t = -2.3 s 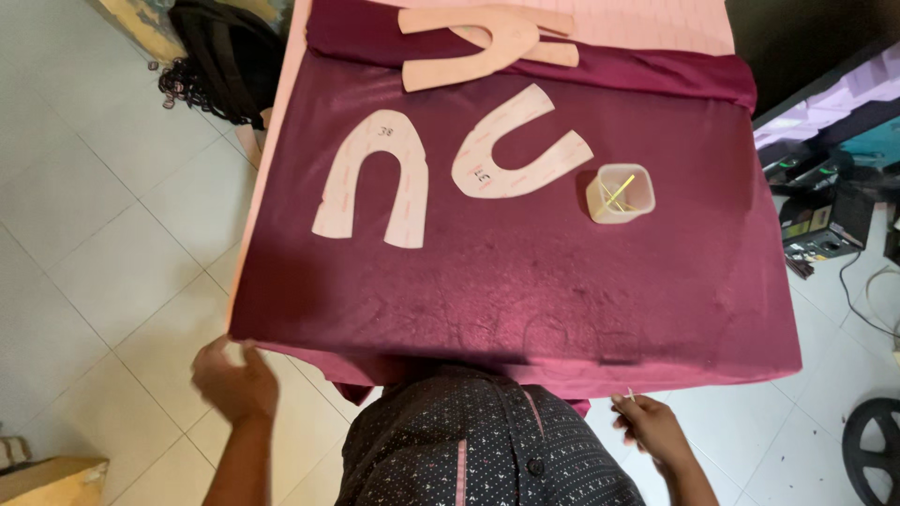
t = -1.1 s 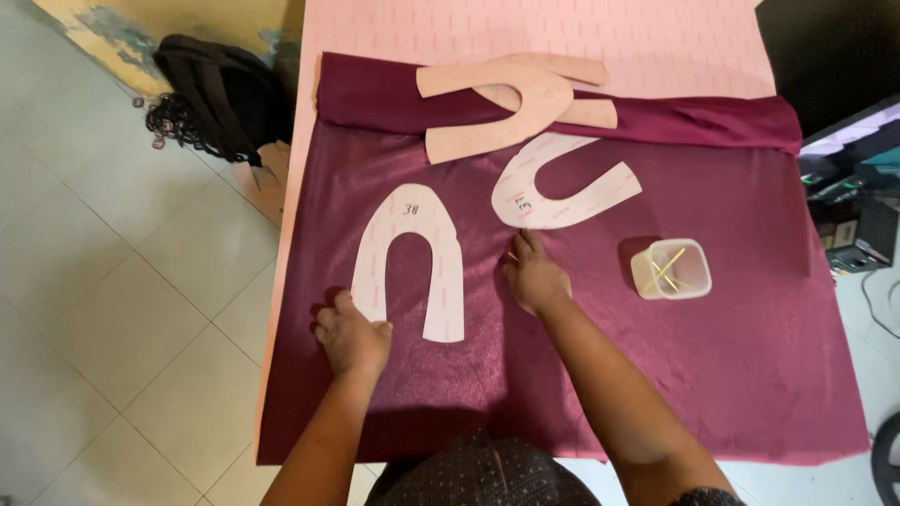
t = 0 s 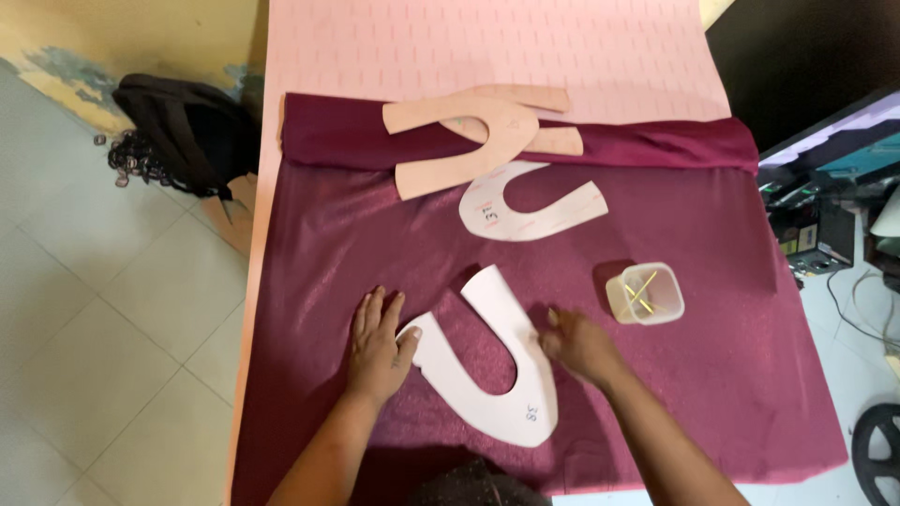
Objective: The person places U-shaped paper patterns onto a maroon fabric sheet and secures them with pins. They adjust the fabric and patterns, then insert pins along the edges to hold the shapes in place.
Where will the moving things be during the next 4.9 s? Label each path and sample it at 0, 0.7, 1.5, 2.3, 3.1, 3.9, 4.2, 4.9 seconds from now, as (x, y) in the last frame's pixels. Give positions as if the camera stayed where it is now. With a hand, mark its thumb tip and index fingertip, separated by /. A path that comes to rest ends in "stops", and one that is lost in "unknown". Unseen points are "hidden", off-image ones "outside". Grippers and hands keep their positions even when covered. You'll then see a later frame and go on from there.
peach U-shaped pattern: (513, 125) (502, 142) (467, 325) stops
peach U-shaped pattern with green 37: (465, 126) (446, 141) (427, 297) stops
maroon fabric sheet: (527, 323) (527, 323) (534, 321) (504, 328) (534, 266) (518, 221) (519, 217) (528, 228)
thin yellowish pin-like stick: (521, 245) (535, 167) (663, 177) (760, 175) (625, 133) (540, 129) (542, 130) (533, 184)
left hand: (416, 328)/(399, 291) (426, 335)/(410, 298) (413, 340)/(393, 306) (327, 208)/(322, 227) (446, 158)/(419, 125) (395, 80)/(366, 74) (371, 80)/(339, 44) (292, 200)/(260, 202)
right hand: (532, 337)/(547, 326) (512, 161)/(515, 168) (679, 156)/(669, 165) (758, 147)/(747, 155) (622, 143)/(619, 138) (532, 137)/(535, 120) (532, 139)/(536, 124) (537, 175)/(542, 146)

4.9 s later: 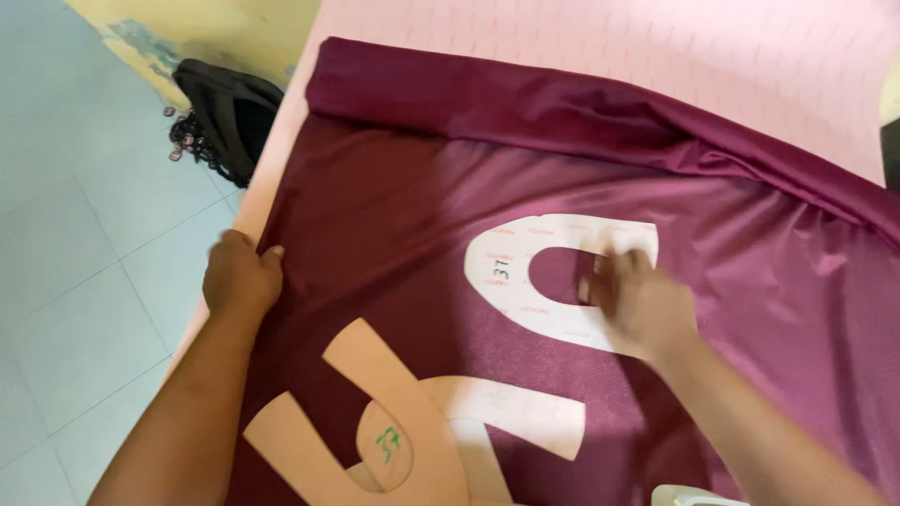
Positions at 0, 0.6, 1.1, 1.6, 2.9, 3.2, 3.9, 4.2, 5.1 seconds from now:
peach U-shaped pattern: (436, 475) (436, 475) (436, 475) (436, 475) (448, 461) (452, 450) (542, 256) stops
peach U-shaped pattern with green 37: (387, 444) (387, 444) (387, 444) (387, 444) (473, 446) (434, 437) (671, 339) outside outside
maroon fabric sheet: (562, 351) (558, 367) (558, 367) (558, 367) (558, 367) (558, 367) (558, 367) (572, 385) (557, 381)
small translucent plastic container: (696, 498) (696, 498) (696, 498) (716, 426) (730, 376) stops
thin yellowish pin-like stick: (583, 302) (554, 366) outside (731, 433) outside outside (668, 348) (673, 420) outside
left hand: (282, 248)/(245, 241) (293, 364)/(277, 326) outside unknown
right hand: (592, 290)/(609, 251) (539, 388)/(569, 354) outside (718, 417)/(689, 414) outside outside (612, 354)/(618, 331) outside outside

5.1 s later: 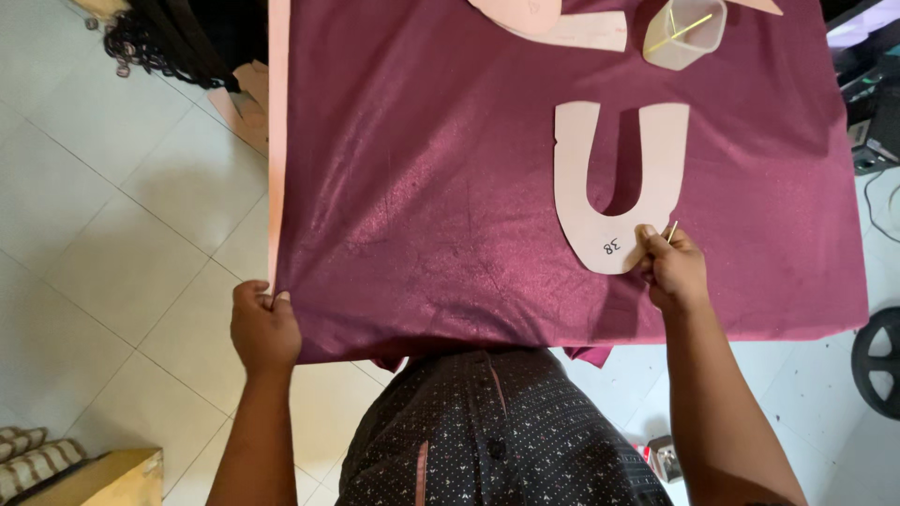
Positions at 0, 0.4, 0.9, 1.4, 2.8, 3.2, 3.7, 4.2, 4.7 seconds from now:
white U-shaped pattern marked 38: (612, 240) (587, 272) (660, 256) (682, 263) (527, 278) stops
maroon fabric sheet: (555, 105) (550, 119) stops
thin yellowish pin-like stick: (671, 233) (638, 261) (715, 260) (737, 264) (577, 249) (582, 242) (587, 241) (584, 245) (581, 248)
left hand: (281, 295)/(262, 286) (463, 345)/(469, 305) (305, 325)/(247, 326) (269, 345)/(262, 354) (482, 274)/(464, 228) (480, 267)/(465, 225) (310, 234)/(281, 209) (474, 272)/(458, 231) (471, 270)/(463, 231)
right hand: (641, 221)/(641, 228) (612, 257)/(617, 265) (689, 252)/(688, 257) (712, 257)/(710, 264) (556, 266)/(570, 259) (563, 258)/(581, 230) (565, 259)/(585, 230) (569, 256)/(576, 224) (572, 257)/(565, 226)

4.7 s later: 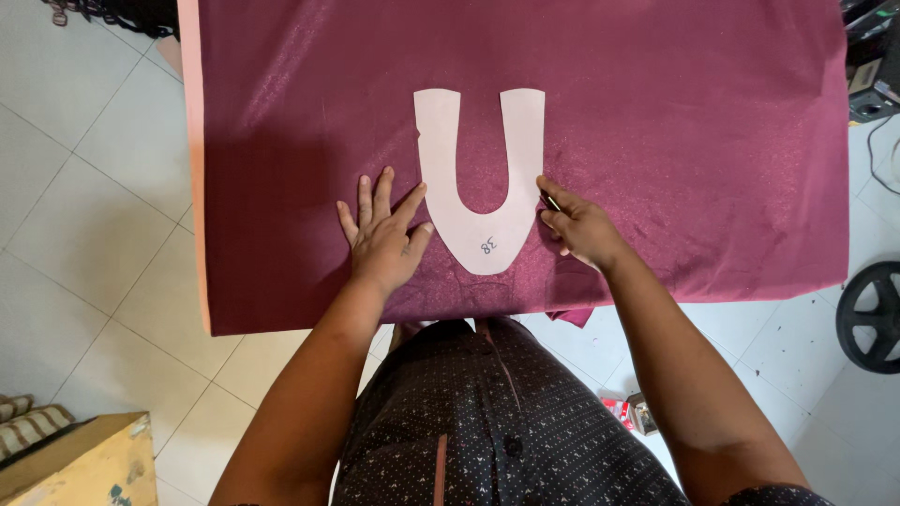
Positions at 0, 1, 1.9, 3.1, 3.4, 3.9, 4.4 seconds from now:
left hand: (431, 231)/(422, 187) (437, 232)/(423, 187) (434, 232)/(420, 187) (436, 231)/(422, 186) (437, 229)/(423, 184) (441, 228)/(434, 166) (445, 228)/(436, 164)
right hand: (542, 214)/(536, 180) (542, 222)/(548, 183) (550, 215)/(544, 185) (548, 212)/(544, 177) (532, 220)/(544, 180) (535, 224)/(554, 173) (533, 227)/(550, 181)

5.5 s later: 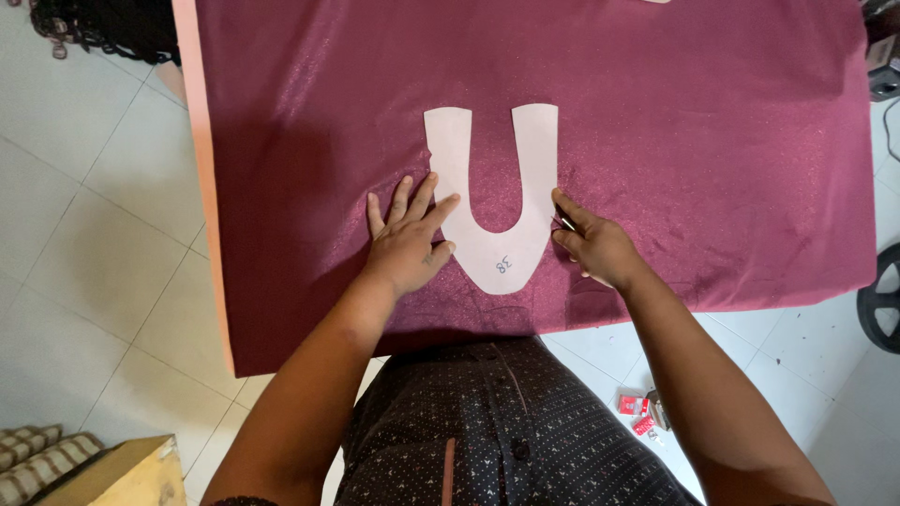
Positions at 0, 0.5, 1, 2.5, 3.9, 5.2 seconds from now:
thin yellowish pin-like stick: (567, 224) (562, 224) (458, 212) (435, 147) (466, 99) hidden
left hand: (450, 247)/(453, 196) (480, 264)/(463, 210) (502, 277)/(484, 253) (470, 224)/(458, 185) (441, 222)/(452, 163) (460, 261)/(447, 159)
right hand: (556, 237)/(558, 195) (546, 239)/(561, 197) (454, 215)/(459, 215) (438, 139)/(438, 139) (463, 98)/(467, 94) (484, 181)/(482, 173)

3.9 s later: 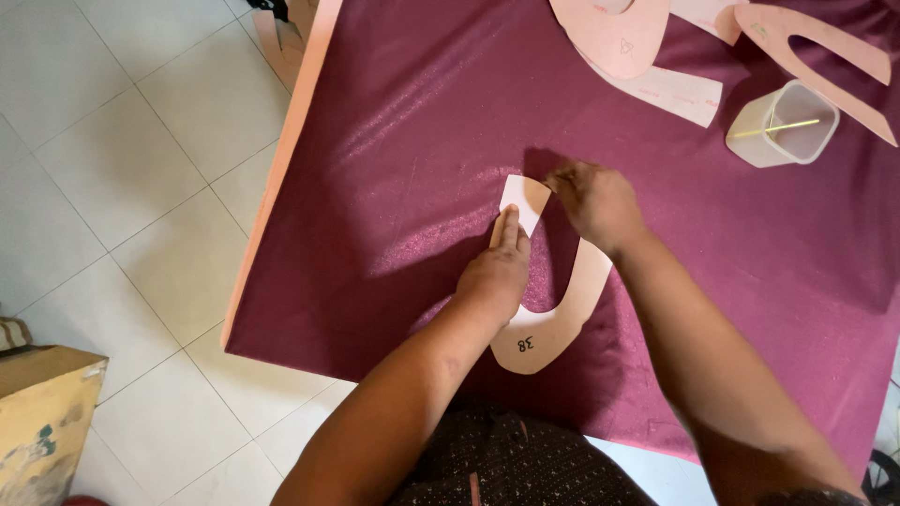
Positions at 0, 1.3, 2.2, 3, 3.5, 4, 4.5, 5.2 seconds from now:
thin yellowish pin-like stick: (553, 180) hidden (560, 315) hidden hidden hidden hidden (579, 223)
left hand: (485, 279)/(514, 228) (488, 323)/(513, 224) (496, 326)/(514, 225) (498, 325)/(513, 224) (499, 324)/(514, 223) (489, 312)/(510, 226) (491, 302)/(557, 256) (492, 305)/(557, 258)
right hand: (551, 179)/(554, 175) (539, 258)/(539, 249) (559, 322)/(562, 317) (587, 294)/(583, 294) (568, 324)/(568, 320) (538, 314)/(538, 313) (589, 249)/(590, 253) (586, 217)/(588, 216)

